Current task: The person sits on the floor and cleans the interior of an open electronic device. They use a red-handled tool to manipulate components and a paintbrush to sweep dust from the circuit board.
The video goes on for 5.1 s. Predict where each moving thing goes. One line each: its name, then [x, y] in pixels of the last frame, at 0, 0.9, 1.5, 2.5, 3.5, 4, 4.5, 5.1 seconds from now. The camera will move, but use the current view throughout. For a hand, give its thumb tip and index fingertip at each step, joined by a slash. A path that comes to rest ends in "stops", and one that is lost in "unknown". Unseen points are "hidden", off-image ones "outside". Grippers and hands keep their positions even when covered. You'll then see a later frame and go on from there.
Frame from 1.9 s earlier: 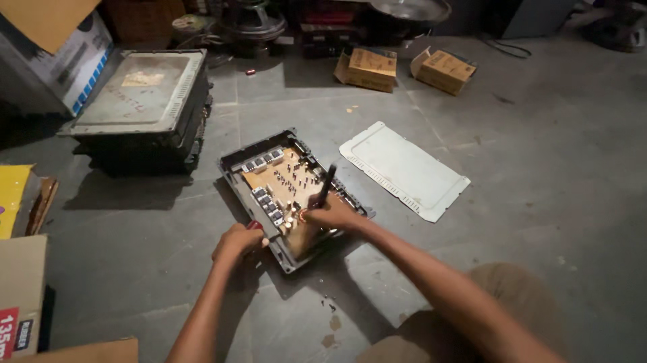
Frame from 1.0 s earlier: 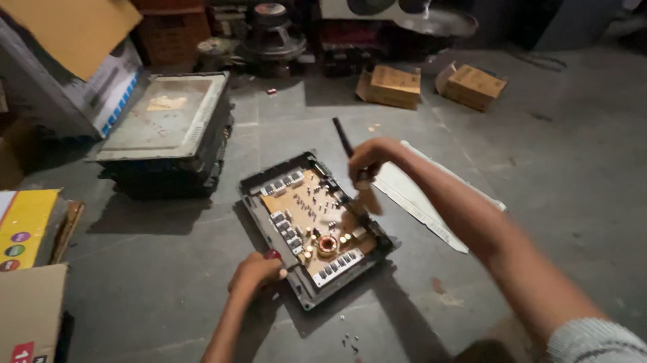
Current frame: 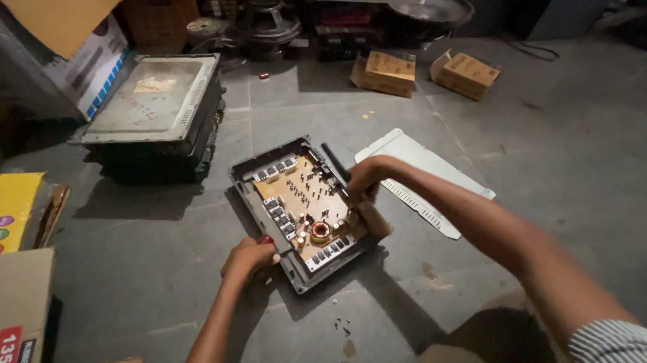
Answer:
black-handled paintbrush: [355, 194] [306, 184] [290, 188] [263, 170] [335, 203] [348, 212] [333, 219] [366, 232]
red-handled screwdriver: [266, 241] [273, 239] [264, 240] [268, 239] [263, 242] [261, 242] [258, 243] [253, 249]
left hand: [274, 256]/[263, 258] [281, 247]/[268, 244] [282, 246]/[268, 254] [272, 253]/[266, 255] [272, 255]/[264, 260] [272, 253]/[262, 259] [269, 255]/[259, 260] [266, 260]/[253, 264]
right hand: [353, 200]/[354, 199] [297, 153]/[304, 147] [283, 156]/[292, 157] [246, 172]/[247, 173] [334, 188]/[337, 185] [342, 221]/[350, 212] [329, 226]/[336, 222] [355, 231]/[365, 232]

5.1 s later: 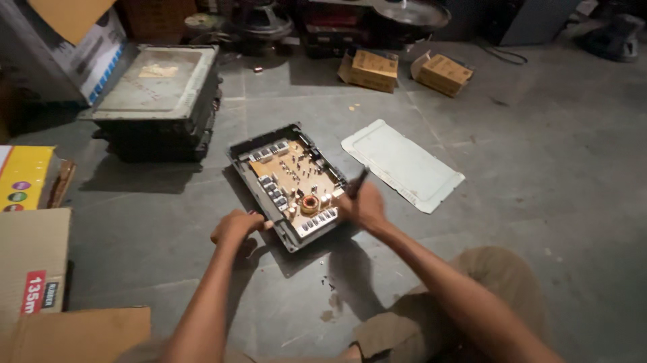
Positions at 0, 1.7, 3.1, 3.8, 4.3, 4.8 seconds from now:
open amplifier case with circuit board: [294, 186] [297, 171] [298, 173] [294, 169] [297, 177] [297, 177]
black-handled paintbrush: [349, 197] [424, 215] stops
red-handled screwdriver: [252, 215] [249, 205] hidden [212, 216] [216, 210] [265, 207]
left hand: [263, 224]/[251, 229] [262, 204]/[247, 208] [245, 215]/[238, 199] [222, 249]/[206, 234] [226, 233]/[221, 206] [233, 196]/[217, 181]
right hand: [340, 200]/[349, 201] [353, 189]/[356, 191] [304, 208]/[327, 204] [327, 195]/[335, 179] [342, 200]/[343, 182] [339, 192]/[341, 179]

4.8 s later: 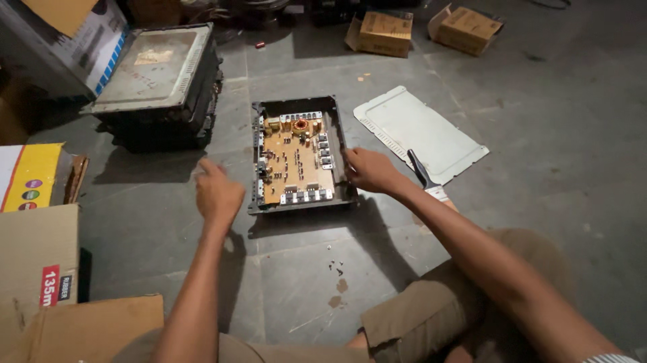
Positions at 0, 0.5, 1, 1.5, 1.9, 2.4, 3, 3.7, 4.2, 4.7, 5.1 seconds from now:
red-handled screwdriver: [267, 191] [324, 183] [348, 169] [345, 170] [345, 170] [344, 170] [344, 157] [342, 162] [336, 168] [337, 171] [334, 174]
left hand: [234, 181]/[216, 167] [322, 195]/[303, 183] [343, 271]/[328, 252] [338, 268]/[330, 259] [334, 264]/[324, 252] [335, 262]/[333, 251] [321, 178]/[322, 174] [328, 182]/[329, 178] [328, 187]/[329, 180] [328, 188]/[330, 180] [325, 188]/[326, 185]
right hand: [344, 170]/[345, 155] [321, 186]/[318, 178] [347, 162]/[350, 159] [343, 165]/[348, 163] [344, 164]/[348, 161] [343, 165]/[347, 163] [343, 159]/[342, 146] [340, 166]/[337, 150] [337, 172]/[331, 158] [335, 176]/[330, 161] [334, 180]/[329, 165]

